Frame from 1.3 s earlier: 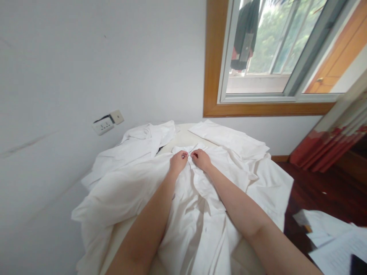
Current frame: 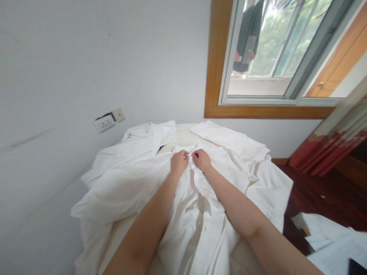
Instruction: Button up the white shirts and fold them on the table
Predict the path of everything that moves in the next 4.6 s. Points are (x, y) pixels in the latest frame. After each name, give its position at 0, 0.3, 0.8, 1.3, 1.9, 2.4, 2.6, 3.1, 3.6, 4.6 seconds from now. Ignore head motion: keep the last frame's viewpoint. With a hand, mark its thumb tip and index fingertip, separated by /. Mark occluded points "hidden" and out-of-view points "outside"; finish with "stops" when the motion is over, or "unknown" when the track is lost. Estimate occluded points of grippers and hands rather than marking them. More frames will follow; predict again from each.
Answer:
right hand: (194, 155)/(193, 156) (193, 156)/(192, 156) (194, 156)/(192, 156) (194, 156)/(191, 156) (194, 157)/(191, 156) (194, 159)/(190, 156) (195, 158)/(190, 155) (199, 157)/(193, 153) (196, 159)/(191, 155) (203, 152)/(199, 147)

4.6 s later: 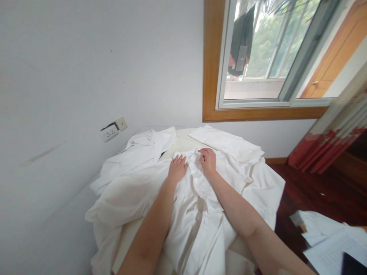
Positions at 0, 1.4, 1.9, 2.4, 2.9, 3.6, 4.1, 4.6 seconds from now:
white button-up shirt: (194, 202) (192, 188) (192, 189) (193, 190) (195, 194) (195, 196) (195, 195) (195, 192)
left hand: (186, 163)/(187, 156) (168, 142)/(168, 142) (172, 151)/(174, 146) (190, 166)/(191, 160) (186, 177)/(186, 168) (179, 185)/(176, 174) (178, 180)/(180, 172) (190, 178)/(190, 168)
right hand: (202, 157)/(198, 152) (211, 137)/(211, 138) (205, 149)/(204, 145) (193, 170)/(193, 162) (192, 174)/(193, 165) (216, 169)/(216, 162) (212, 169)/(210, 161) (194, 174)/(191, 166)

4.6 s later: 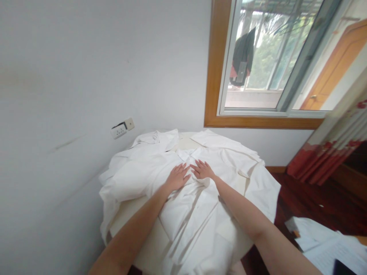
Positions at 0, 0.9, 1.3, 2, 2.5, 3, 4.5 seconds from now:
left hand: (189, 176)/(190, 167) (183, 179)/(184, 173) (190, 176)/(190, 172) (189, 176)/(192, 173) (188, 177)/(194, 171) (193, 176)/(193, 173) (192, 173)/(192, 176)
right hand: (194, 172)/(192, 165) (210, 169)/(208, 166) (194, 176)/(196, 172) (194, 176)/(195, 171) (194, 177)/(196, 170) (200, 173)/(198, 174) (197, 173)/(194, 173)

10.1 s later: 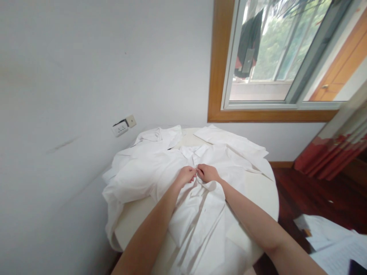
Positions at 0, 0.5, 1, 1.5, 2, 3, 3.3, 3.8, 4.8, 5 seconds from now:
white button-up shirt: (197, 192) (197, 190) (199, 187) (198, 184) (196, 182) (199, 184) (199, 186) (201, 189) (204, 204) (204, 205)
left hand: (195, 171)/(195, 176) (190, 169)/(191, 171) (191, 168)/(187, 160) (190, 163)/(191, 155) (192, 164)/(193, 157) (182, 179)/(183, 171) (177, 184)/(182, 180) (174, 222)/(180, 213) (160, 238)/(161, 226) (170, 268)/(162, 243)
right hand: (198, 170)/(198, 172) (206, 163)/(205, 165) (208, 165)/(212, 157) (209, 160)/(208, 153) (197, 162)/(197, 156) (220, 177)/(216, 168) (231, 181)/(225, 177) (234, 200)/(231, 198) (258, 200)/(248, 194) (240, 210)/(231, 195)

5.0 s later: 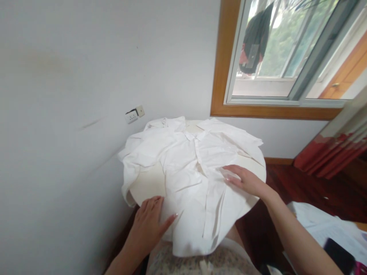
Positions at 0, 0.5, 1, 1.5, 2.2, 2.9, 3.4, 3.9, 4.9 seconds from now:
left hand: (171, 215)/(166, 200) (173, 215)/(174, 203) (195, 252)/(210, 226) (162, 182)/(163, 181) (164, 178)/(158, 174) (191, 165)/(190, 158) (186, 167)/(185, 158) (199, 156)/(201, 151) (192, 162)/(192, 155)
right hand: (229, 180)/(223, 171) (232, 196)/(229, 180) (235, 197)/(235, 191) unknown

